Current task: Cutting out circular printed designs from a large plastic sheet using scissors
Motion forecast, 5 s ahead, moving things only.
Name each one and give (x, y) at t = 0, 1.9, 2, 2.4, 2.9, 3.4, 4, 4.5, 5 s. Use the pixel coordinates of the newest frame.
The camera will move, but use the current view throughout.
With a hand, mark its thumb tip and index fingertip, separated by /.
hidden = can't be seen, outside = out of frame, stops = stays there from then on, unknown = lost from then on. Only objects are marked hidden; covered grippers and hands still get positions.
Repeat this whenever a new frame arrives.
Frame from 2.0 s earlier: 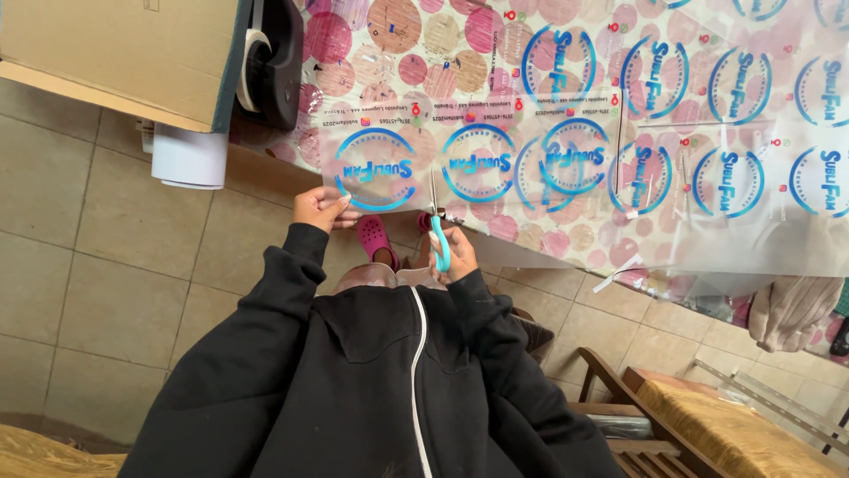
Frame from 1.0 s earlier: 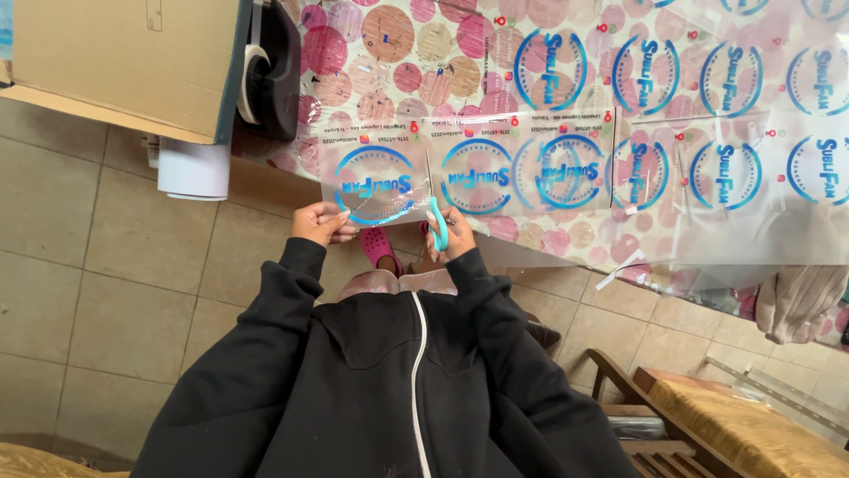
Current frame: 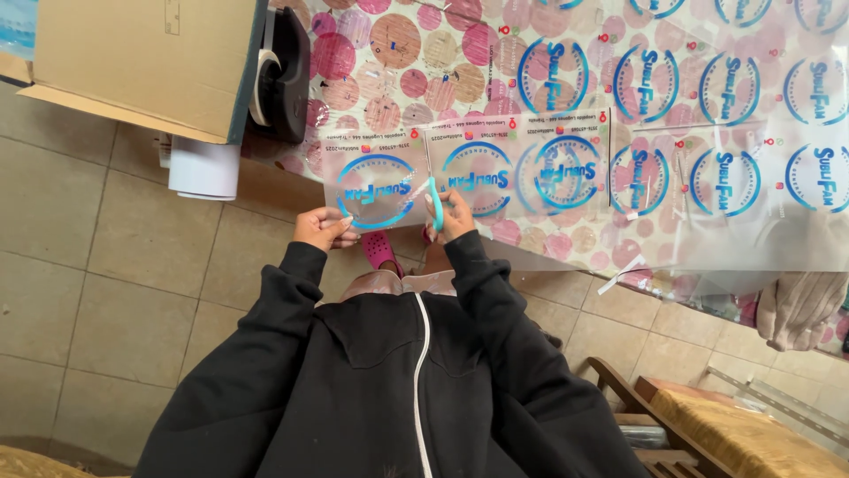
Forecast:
turquoise-handled scissors: (434, 190) (504, 226) (505, 227) (512, 216) (520, 227) (522, 232) (485, 247) (436, 241) (429, 225)
clear cutout with blue logo: (377, 187) outside outside outside stops
clear cutout with blue logo: (476, 178) (469, 177) (469, 177) (469, 177) (469, 177) (462, 183) (369, 171) (367, 158) (361, 142)
clear plastic piece with blue logo: (568, 171) (561, 169) (561, 169) (561, 169) (561, 169) (555, 170) (469, 162) (468, 150) (464, 135)
left hand: (349, 220)/(348, 215) outside outside/(19, 10) outside (413, 235)/(397, 235) (420, 221)/(423, 226) (319, 201)/(316, 216) (379, 193)/(381, 209) (380, 189)/(384, 194)
right hand: (426, 200)/(432, 201) (496, 232)/(503, 238) (498, 233)/(505, 240) (504, 225)/(507, 227) (513, 235)/(516, 238) (514, 239)/(516, 242) (478, 258)/(479, 252) (438, 250)/(434, 253) (427, 234)/(426, 238)

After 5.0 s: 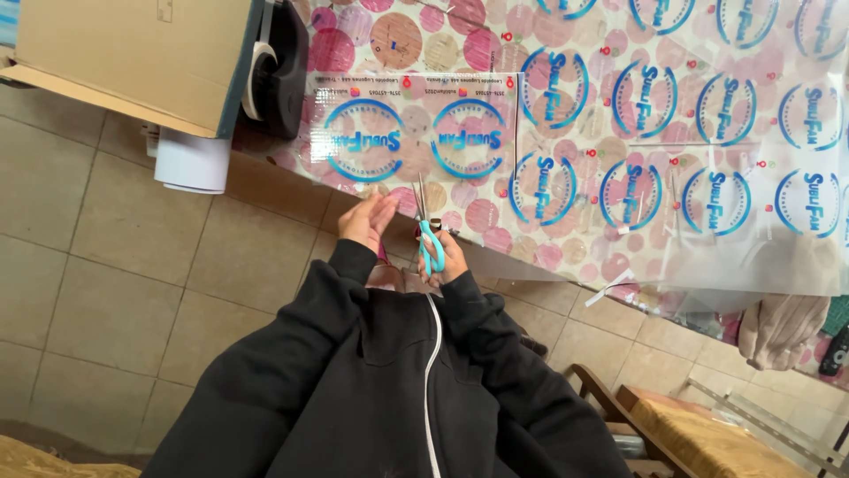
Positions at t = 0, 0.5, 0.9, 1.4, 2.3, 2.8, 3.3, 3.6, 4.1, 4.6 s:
turquoise-handled scissors: (426, 228) (433, 212) (428, 243) (420, 249) (419, 236) (420, 228) (419, 231) (418, 227) (422, 223) (424, 221)
clear cutout with blue logo: (362, 141) (363, 134) (364, 131) (357, 147) (366, 166) (366, 168) (367, 176) (365, 173) (370, 177) (374, 176)
clear plastic piece with blue logo: (467, 139) (469, 133) (470, 138) (463, 152) (469, 172) (469, 177) (469, 186) (464, 185) (467, 191) (470, 194)
left hand: (379, 190)/(382, 194) (389, 168)/(389, 176) (404, 162)/(396, 169) (396, 183)/(387, 184) (404, 202)/(393, 202) (403, 206)/(393, 204) (402, 207)/(394, 212) (401, 211)/(393, 209) (405, 214)/(395, 212) (407, 214)/(397, 210)
right hand: (424, 237)/(422, 241) (433, 224)/(429, 226) (429, 252)/(426, 253) (418, 260)/(419, 262) (412, 247)/(414, 249) (414, 238)/(415, 241) (409, 240)/(415, 238) (407, 236)/(414, 235) (411, 230)/(416, 232) (414, 227)/(419, 232)

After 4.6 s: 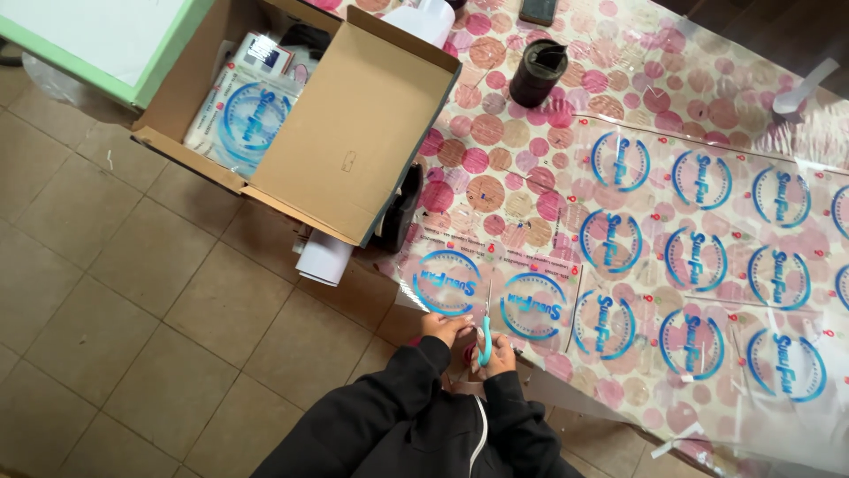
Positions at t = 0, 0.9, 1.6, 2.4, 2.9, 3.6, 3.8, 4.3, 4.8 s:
turquoise-handled scissors: (487, 327) (479, 323) (484, 307) (489, 293) (487, 289) (578, 356) (598, 372) (604, 395) (593, 383)
clear cutout with blue logo: (446, 281) (443, 279) (442, 285) (442, 288) (437, 285) (82, 80) (176, 12) (247, 113) (249, 111)
left hand: (472, 318)/(462, 314) (466, 316)/(457, 314) (463, 319)/(455, 318) (468, 321)/(459, 318) (462, 324)/(453, 320) (205, 112)/(202, 113) (188, 55)/(193, 38) (257, 136)/(234, 141) (345, 225)/(327, 220)
right hand: (478, 330)/(480, 337) (469, 327)/(473, 332) (476, 308)/(479, 316) (478, 294)/(484, 301) (477, 295)/(487, 298) (568, 351)/(567, 350) (592, 376)/(592, 385) (597, 395)/(597, 404) (582, 384)/(585, 386)

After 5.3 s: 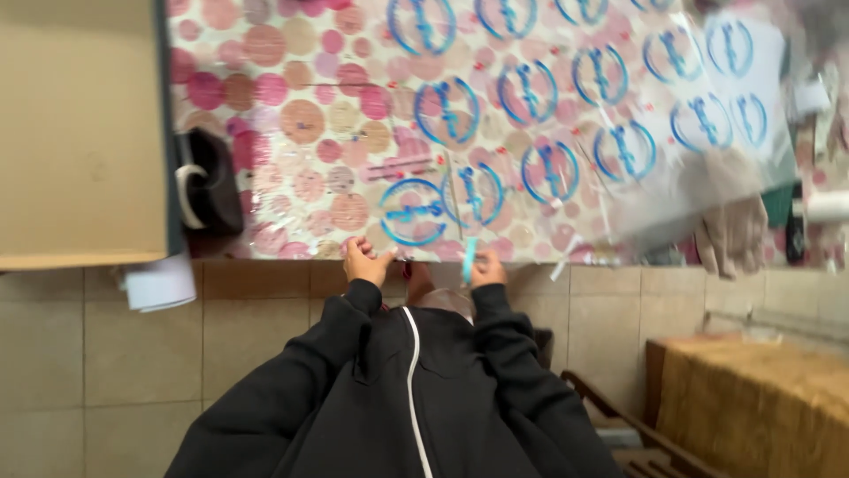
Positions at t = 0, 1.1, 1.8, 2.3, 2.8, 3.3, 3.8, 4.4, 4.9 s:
turquoise-handled scissors: (470, 255) (418, 265) (415, 263) stops
clear plastic piece with blue logo: (413, 211) (332, 218) (333, 224) (334, 227) (334, 228) (345, 237) (350, 246) (350, 254) (351, 261)
left hand: (394, 252)/(365, 237) (332, 253)/(321, 236) (325, 256)/(318, 238) (326, 261)/(317, 242) (326, 262)/(317, 244) (330, 273)/(323, 254) (330, 280)/(325, 260) (330, 285)/(325, 264) (331, 291)/(327, 271)
right hand: (466, 260)/(476, 253) (418, 272)/(421, 273) (415, 269)/(417, 272) (412, 271)/(417, 274) (410, 275)/(417, 275) stops

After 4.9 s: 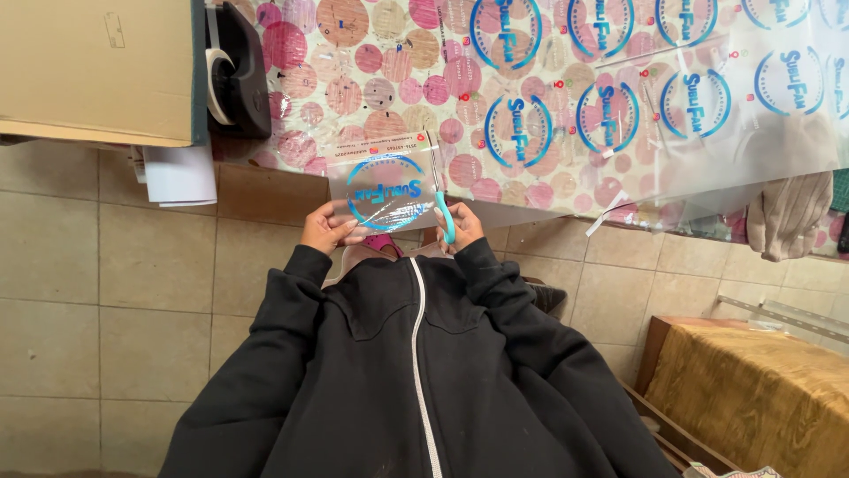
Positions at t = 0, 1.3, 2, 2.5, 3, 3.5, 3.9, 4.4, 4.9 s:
clear plastic piece with blue logo: (386, 190) (386, 198) (383, 193) (382, 194) (380, 194) (384, 194) (391, 206) (392, 206) (375, 198)
right hand: (434, 212)/(440, 215) (441, 218)/(441, 217) (438, 221)/(438, 206) (433, 224)/(437, 210) (441, 217)/(436, 212) (438, 225)/(439, 213) (444, 212)/(441, 208) (441, 218)/(442, 204) (447, 202)/(446, 197)

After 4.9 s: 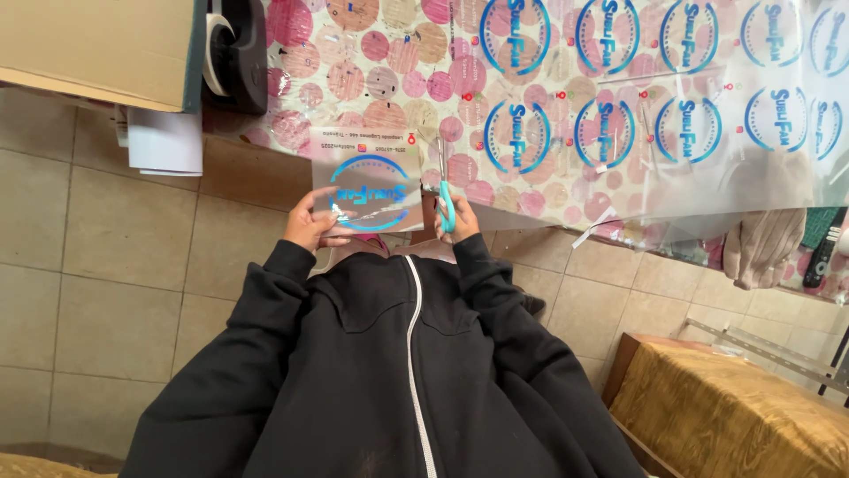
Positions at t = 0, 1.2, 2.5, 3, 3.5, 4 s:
turquoise-handled scissors: (444, 190) (429, 186) (459, 155) (457, 159) (453, 164) (528, 186)
clear plastic piece with blue logo: (369, 190) (362, 187) (84, 39) outside outside outside
left hand: (338, 215)/(334, 187) (331, 211)/(327, 184) (109, 115)/(51, 78) outside outside outside
right hand: (440, 202)/(440, 196) (427, 197)/(427, 196) (457, 173)/(475, 151) (459, 182)/(471, 156) (456, 190)/(466, 165) (504, 188)/(533, 185)

